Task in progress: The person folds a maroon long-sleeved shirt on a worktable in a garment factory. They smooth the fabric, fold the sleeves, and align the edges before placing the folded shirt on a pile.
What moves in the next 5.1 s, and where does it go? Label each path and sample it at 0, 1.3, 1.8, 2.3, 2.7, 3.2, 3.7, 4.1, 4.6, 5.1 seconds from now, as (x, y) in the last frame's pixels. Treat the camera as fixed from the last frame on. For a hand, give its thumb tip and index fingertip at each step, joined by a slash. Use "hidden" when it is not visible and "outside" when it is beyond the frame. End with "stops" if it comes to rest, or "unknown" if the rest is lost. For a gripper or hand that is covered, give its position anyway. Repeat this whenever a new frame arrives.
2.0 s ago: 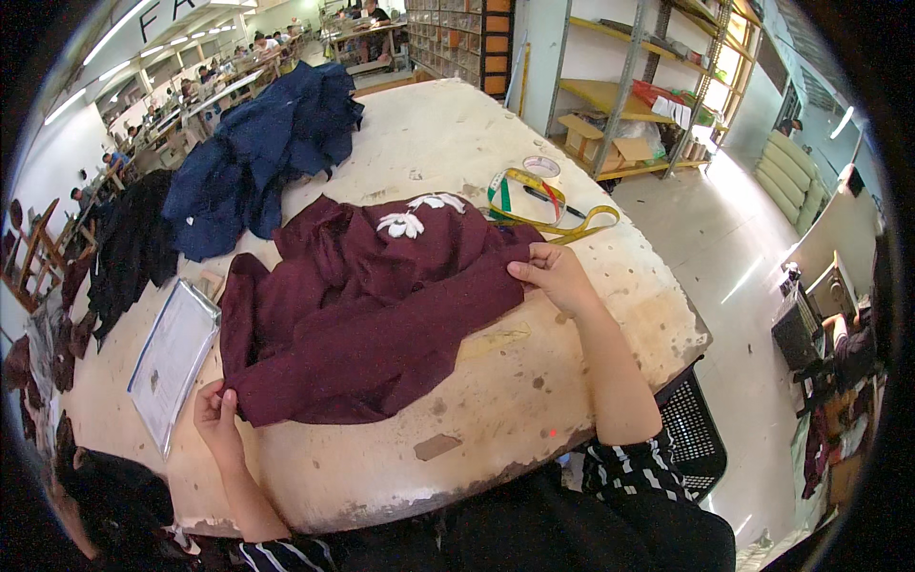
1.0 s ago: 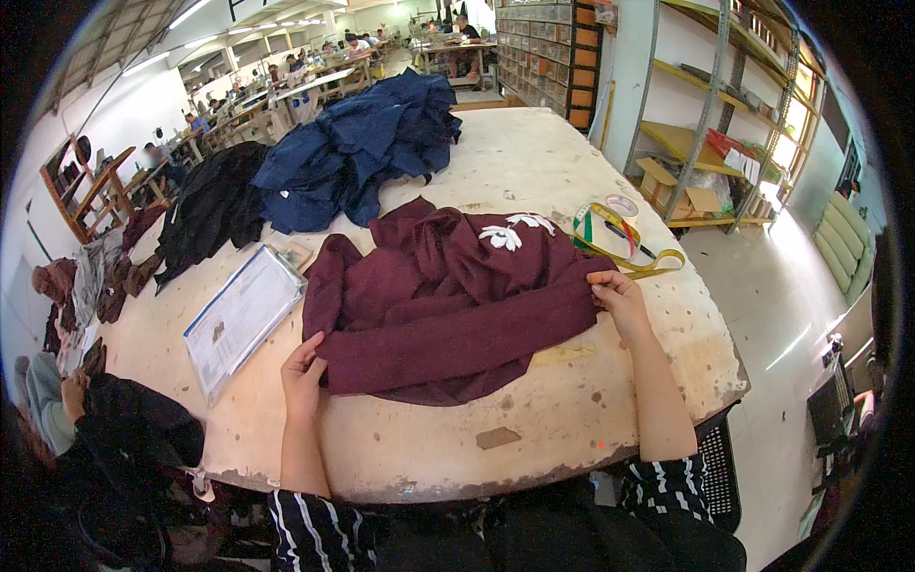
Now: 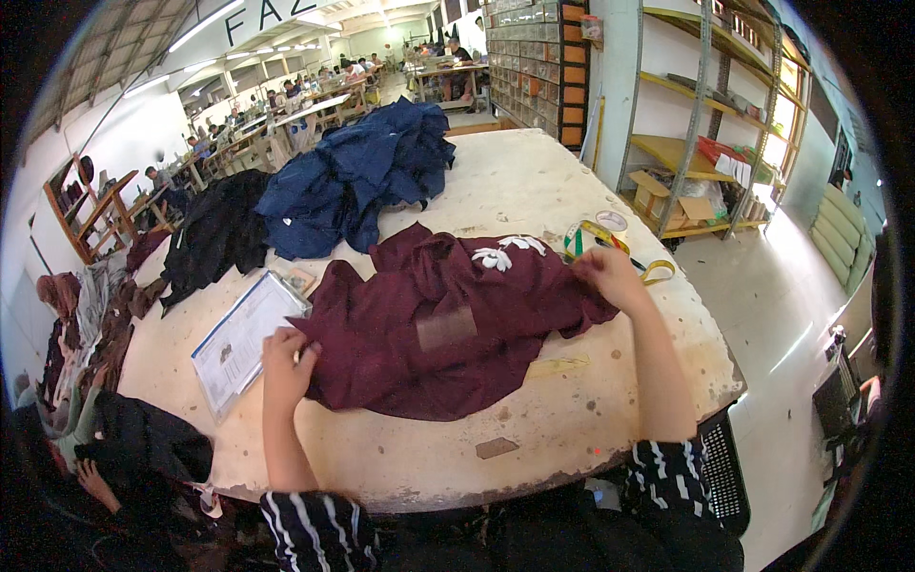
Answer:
maroon long-sleeved shirt: (436, 323) (388, 391) (382, 392) (376, 401) (380, 397) (383, 391) (385, 385) (386, 391) (379, 393) (365, 397)
left hand: (313, 352)/(315, 348) (430, 349)/(415, 341) (459, 375)/(448, 350) (466, 380)/(466, 373) (462, 376)/(454, 374) (392, 347)/(397, 346) (373, 348)/(364, 335) (380, 365)/(379, 363) (399, 347)/(394, 331) (480, 444)/(500, 429)
right hand: (577, 283)/(576, 279) (512, 325)/(521, 284) (507, 369)/(504, 361) (503, 373)/(495, 310) (507, 354)/(504, 318) (517, 318)/(529, 307) (497, 351)/(489, 335) (505, 338)/(503, 343) (498, 334)/(507, 264) (493, 346)/(500, 333)

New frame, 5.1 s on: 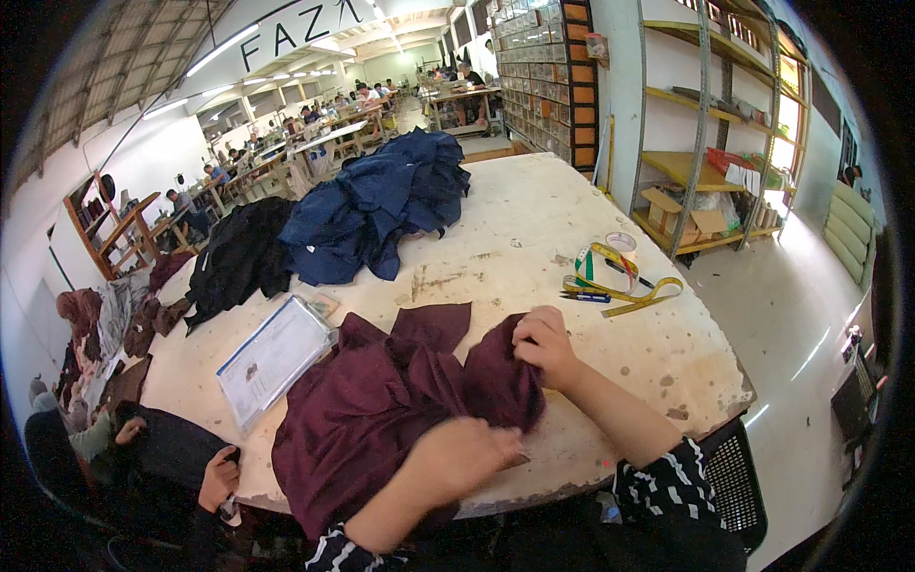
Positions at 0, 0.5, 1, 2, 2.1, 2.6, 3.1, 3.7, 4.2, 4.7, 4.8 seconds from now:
maroon long-sleeved shirt: (389, 412) (401, 413) (397, 411) (448, 400) (433, 396) (457, 404) (430, 382) (436, 383) (314, 429) (457, 381) (464, 391)
left hand: (494, 455)/(514, 441) (525, 477)/(537, 461) (513, 396)/(505, 381) (363, 387)/(362, 357) (337, 362)/(333, 328) (497, 491)/(497, 464) (336, 384)/(334, 381) (351, 479)/(345, 467) (156, 332)/(157, 320) (316, 335)/(320, 322) (364, 351)/(362, 320)
right hand: (510, 366)/(516, 353) (543, 400)/(532, 380) (530, 386)/(521, 362) (583, 326)/(587, 322) (573, 328)/(577, 324) (598, 322)/(603, 317) (592, 325)/(598, 321) (601, 303)/(605, 293) (424, 438)/(416, 431) (642, 284)/(650, 285) (634, 299)/(642, 298)

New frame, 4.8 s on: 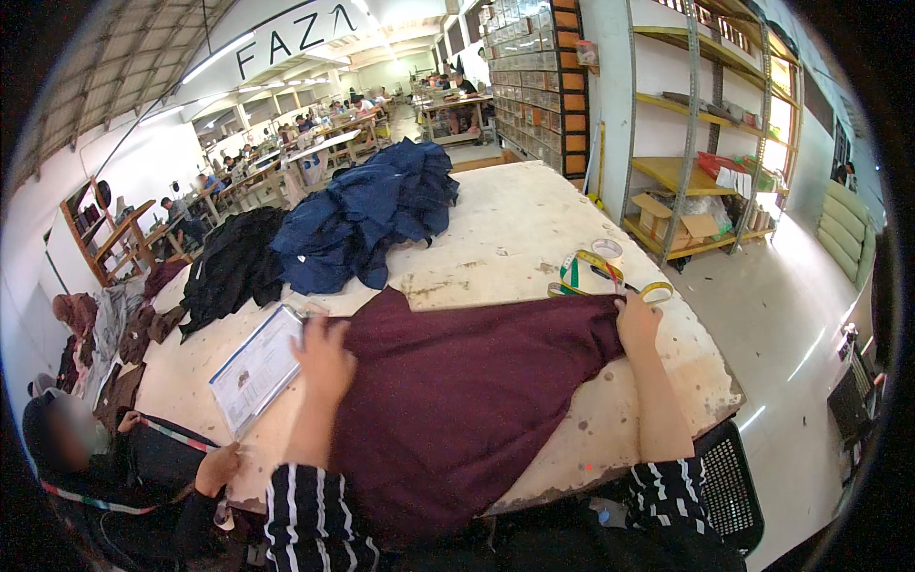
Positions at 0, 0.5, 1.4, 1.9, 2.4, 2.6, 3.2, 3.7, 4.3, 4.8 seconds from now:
maroon long-sleeved shirt: (450, 398) (460, 446) (457, 453) (455, 436) (455, 429) (455, 428) (461, 433) (445, 431) (443, 436) (462, 424)
left hand: (352, 358)/(350, 327) (349, 442)/(345, 428) (318, 424)/(310, 410) (315, 403)/(311, 398) (282, 396)/(278, 388) (289, 402)/(284, 397) (279, 413)/(277, 418) (269, 414)/(267, 417) (312, 396)/(304, 392) (410, 411)/(400, 402)
right hand: (622, 304)/(630, 304) (618, 323)/(625, 315) (618, 327)/(625, 317) (625, 319)/(624, 312) (625, 320)/(624, 311) (623, 333)/(616, 322) (664, 304)/(660, 305) (673, 296)/(670, 305) (593, 290)/(597, 273) (457, 313)/(457, 312)

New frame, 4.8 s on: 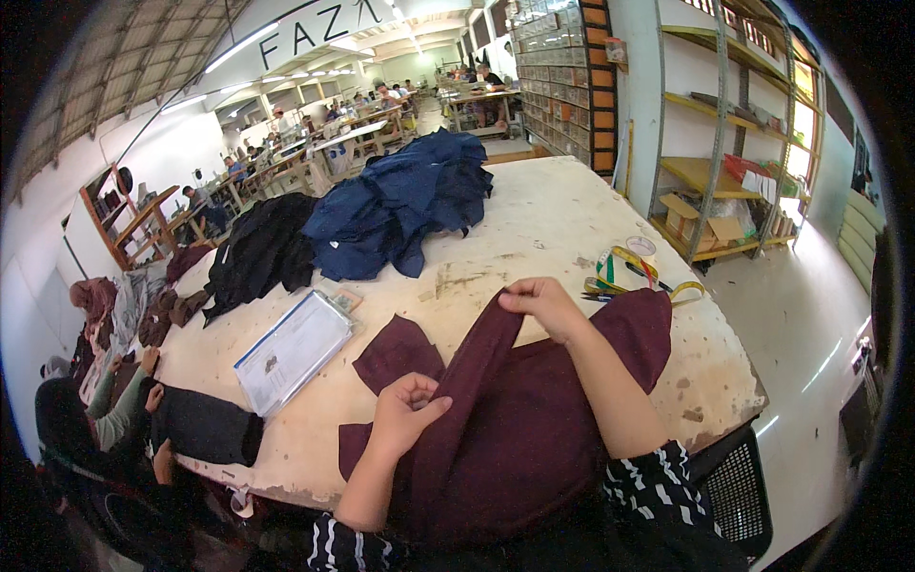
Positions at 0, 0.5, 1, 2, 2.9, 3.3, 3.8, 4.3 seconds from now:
maroon long-sleeved shirt: (500, 415) (516, 407) (519, 401) (512, 413) (521, 411) (495, 420) (504, 415) (516, 393)
left hand: (449, 400)/(439, 391) (435, 404)/(429, 399) (447, 412)/(443, 401) (392, 416)/(389, 408) (450, 391)/(446, 389) (436, 384)/(434, 379) (454, 381)/(458, 376) (388, 428)/(395, 428)
right hand: (499, 303)/(497, 302) (549, 276)/(544, 273) (569, 269)/(575, 266) (609, 287)/(612, 274) (617, 283)/(621, 269) (541, 301)/(536, 291) (486, 378)/(482, 368) (574, 280)/(571, 275)

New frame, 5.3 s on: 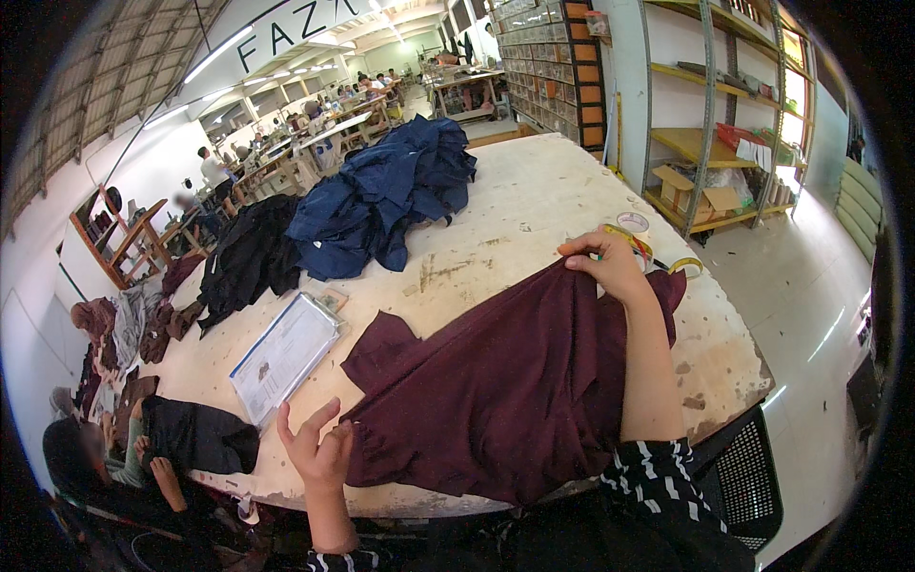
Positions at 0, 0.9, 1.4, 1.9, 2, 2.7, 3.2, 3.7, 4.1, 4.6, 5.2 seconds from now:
maroon long-sleeved shirt: (500, 386) (504, 383) (505, 386) (485, 396) (470, 381) (443, 403) (461, 403) (406, 278) (455, 334) (426, 355) (405, 365)
left hand: (344, 422)/(340, 433) (340, 432)/(344, 434) (421, 412)/(411, 393) (401, 410)/(386, 392) (394, 382)/(385, 371) (437, 425)/(439, 404) (365, 357)/(344, 348) (225, 304)/(228, 295) (327, 401)/(311, 367) (377, 437)/(372, 424) (285, 393)/(308, 369)
right hand: (568, 265)/(562, 253) (573, 246)/(568, 246) (607, 308)/(607, 280) (554, 293)/(550, 287) (474, 276)/(461, 262) (492, 387)/(470, 375) (526, 336)/(513, 323) (617, 174)/(596, 150) (627, 290)/(629, 249) (553, 298)/(548, 291) (460, 338)/(453, 298)

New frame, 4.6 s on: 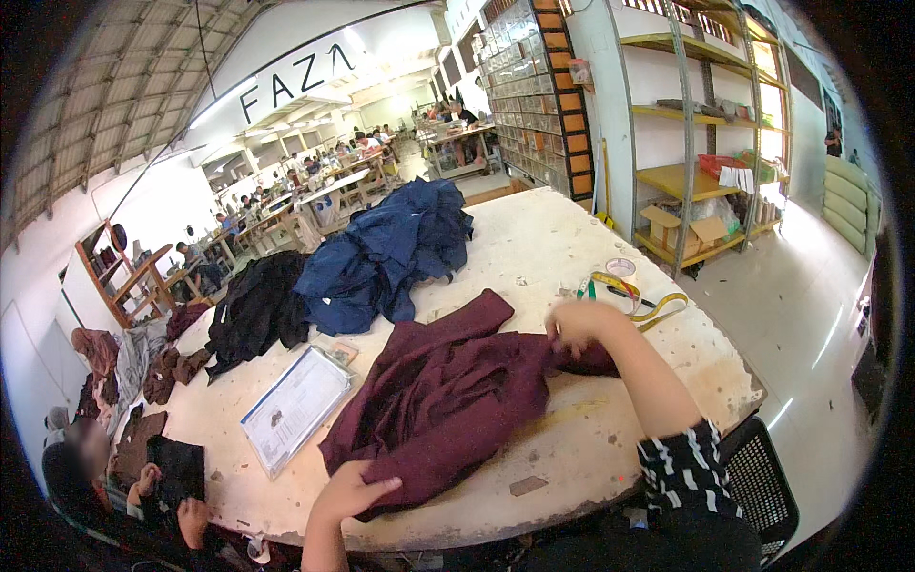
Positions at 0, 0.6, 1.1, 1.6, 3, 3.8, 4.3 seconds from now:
maroon long-sleeved shirt: (443, 398) (423, 407) (413, 385) (430, 392) (488, 388) stops
left hand: (398, 472)/(392, 461) (312, 430)/(332, 410) (299, 427)/(290, 411) (322, 428)/(340, 399) (375, 432)/(376, 428) (435, 453)/(415, 432) (440, 454)/(405, 422)
right hand: (557, 342)/(552, 336) (472, 383)/(466, 346) (543, 237)/(529, 230) (419, 465)/(398, 440) (659, 281)/(664, 264) (554, 368)/(562, 373) (524, 404)/(517, 395)

